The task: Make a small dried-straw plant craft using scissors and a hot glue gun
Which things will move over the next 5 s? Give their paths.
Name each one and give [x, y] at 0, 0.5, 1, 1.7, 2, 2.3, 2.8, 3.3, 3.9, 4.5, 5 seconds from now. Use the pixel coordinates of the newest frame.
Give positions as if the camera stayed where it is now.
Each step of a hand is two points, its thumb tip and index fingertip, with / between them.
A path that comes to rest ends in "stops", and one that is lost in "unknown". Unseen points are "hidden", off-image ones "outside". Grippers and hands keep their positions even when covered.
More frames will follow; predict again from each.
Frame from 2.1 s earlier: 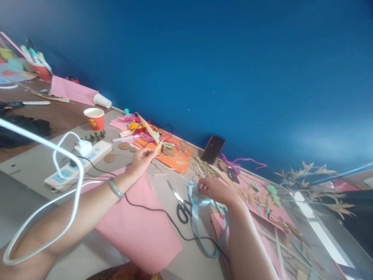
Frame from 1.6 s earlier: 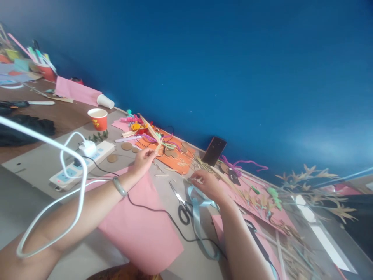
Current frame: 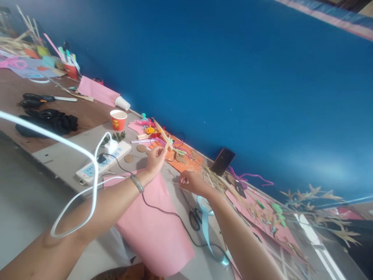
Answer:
black-handled scissors: [192, 212] [192, 212] [192, 212] [192, 212] [192, 212] [194, 213] [195, 214] [212, 219] [232, 209] [200, 186] [189, 179]
long dried straw leaf: [167, 146] [165, 145] [162, 143] [169, 146] [173, 146] [177, 150] [180, 152] [182, 156] [185, 159] [189, 161] [190, 166]
light blue ribbon: [206, 223] [206, 223] [206, 223] [206, 223] [206, 223] [206, 223] [212, 225] [224, 235] [221, 225] stops
left hand: [166, 149]/[164, 154] [164, 149]/[163, 153] [161, 145]/[161, 150] [168, 150]/[167, 154] [171, 154]/[171, 155] [175, 159]/[174, 160] [176, 159]/[175, 163] [179, 162]/[177, 165] [183, 166]/[181, 167] [186, 169]/[184, 172] [186, 170]/[184, 174]
right hand: [181, 183]/[180, 183] [178, 168]/[178, 169] [189, 163]/[183, 165] [189, 168]/[187, 161] [199, 212]/[199, 214] [200, 222]/[200, 222] [208, 226]/[206, 224] [226, 227]/[220, 223] [231, 215]/[217, 213] [195, 188]/[194, 188] [186, 182]/[184, 187]

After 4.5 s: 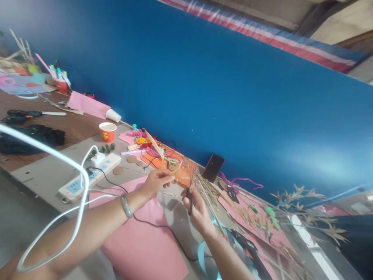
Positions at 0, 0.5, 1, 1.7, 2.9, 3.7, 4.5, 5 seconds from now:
black-handled scissors: [189, 194] [179, 187] [178, 186] [178, 185] [183, 187] [184, 188] [176, 188] [176, 187]
right hand: [184, 197]/[184, 197] [174, 191]/[174, 197] [175, 189]/[174, 196] [174, 189]/[173, 197] [179, 188]/[179, 198] [179, 189]/[179, 199] [173, 189]/[172, 198] [173, 189]/[170, 198]

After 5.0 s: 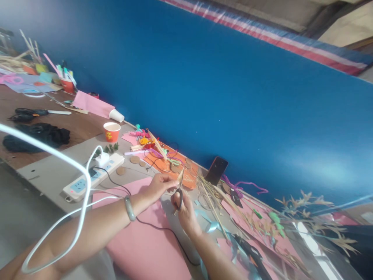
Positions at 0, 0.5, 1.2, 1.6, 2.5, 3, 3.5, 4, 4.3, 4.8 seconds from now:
black-handled scissors: [180, 190] [191, 190] [208, 245] [209, 249] stops
long dried straw leaf: [180, 177] [180, 175] [176, 169] [167, 162] [157, 154] [157, 155] [162, 159] [164, 161] [166, 162] [166, 164]
left hand: [179, 182]/[177, 187] [178, 180]/[175, 184] [173, 175]/[171, 180] [167, 168]/[165, 171] [157, 158]/[156, 162] [157, 159]/[155, 162] [160, 165]/[158, 168] [162, 166]/[160, 168] stops
right hand: [176, 191]/[173, 200] [187, 192]/[185, 201] [218, 251]/[221, 255] [222, 263]/[222, 265] [181, 180]/[181, 183] [188, 185]/[185, 185] [189, 236]/[184, 238] [199, 233]/[190, 217] [188, 248]/[182, 223] [203, 226]/[203, 204]

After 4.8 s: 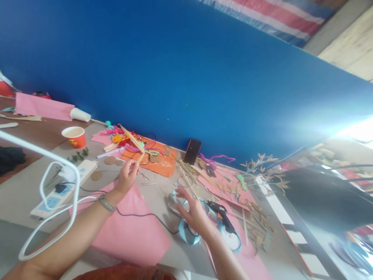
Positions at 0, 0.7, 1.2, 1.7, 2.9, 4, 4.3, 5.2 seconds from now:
long dried straw leaf: [140, 159] [141, 159] [142, 158] [142, 159] [161, 196] [160, 202] [154, 213] [150, 225]
orange paper sheet: [158, 159] [158, 159] [158, 159] [158, 159] [158, 159] [153, 153] [153, 152] [153, 158]
left hand: [138, 164]/[138, 165] [139, 164]/[138, 165] [139, 164]/[139, 166] [139, 164]/[139, 166] [157, 194]/[156, 197] [155, 202]/[154, 202] [150, 212]/[149, 211] [144, 221]/[146, 221]
right hand: [178, 204]/[177, 187] [167, 187]/[168, 185] [162, 185]/[158, 175] [170, 172]/[166, 175] [191, 160]/[192, 155] [160, 165]/[160, 168] [163, 159]/[162, 162] [158, 174]/[157, 176]

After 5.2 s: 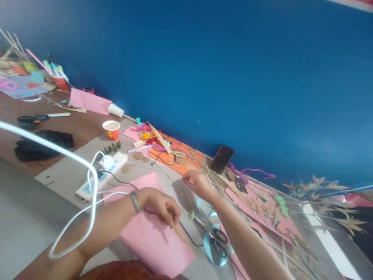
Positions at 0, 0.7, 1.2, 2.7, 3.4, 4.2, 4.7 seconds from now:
long dried straw leaf: [178, 233] [188, 197] [184, 178] [182, 199] [178, 193] [184, 196] [186, 195]
left hand: [173, 228]/[173, 227] [181, 200]/[178, 200] [178, 181]/[176, 184] [177, 194]/[171, 196] [186, 200]/[183, 197] [184, 195]/[180, 189] [183, 193]/[181, 192]
right hand: [185, 178]/[183, 181] [190, 190]/[189, 191] [194, 199]/[195, 203] [199, 218]/[193, 212] [184, 198]/[184, 203] [188, 197]/[192, 207] [192, 200]/[190, 203]

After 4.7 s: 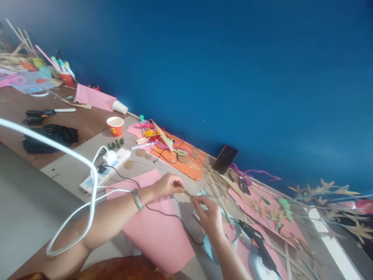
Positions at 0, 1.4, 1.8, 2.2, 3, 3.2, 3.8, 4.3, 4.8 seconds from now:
black-handled scissors: [201, 222] [201, 222] [212, 231] [212, 234] [216, 240] [222, 244] [204, 213] [196, 204] [196, 204]
long dried straw leaf: [187, 193] [185, 198] [183, 192] [182, 192] [183, 192] [182, 191] [183, 184] stops
left hand: [185, 191]/[182, 190] [187, 193]/[183, 194] [186, 189]/[182, 189] [186, 190]/[181, 190] [185, 187]/[181, 190] [184, 186]/[181, 188] [183, 181]/[180, 179] stops
right hand: [194, 199]/[192, 201] [189, 203]/[188, 211] [218, 236]/[218, 238] [225, 250]/[221, 252] [230, 256]/[226, 252] [232, 257]/[228, 253] [204, 220]/[209, 209] [198, 217]/[198, 204] [196, 213]/[197, 204]

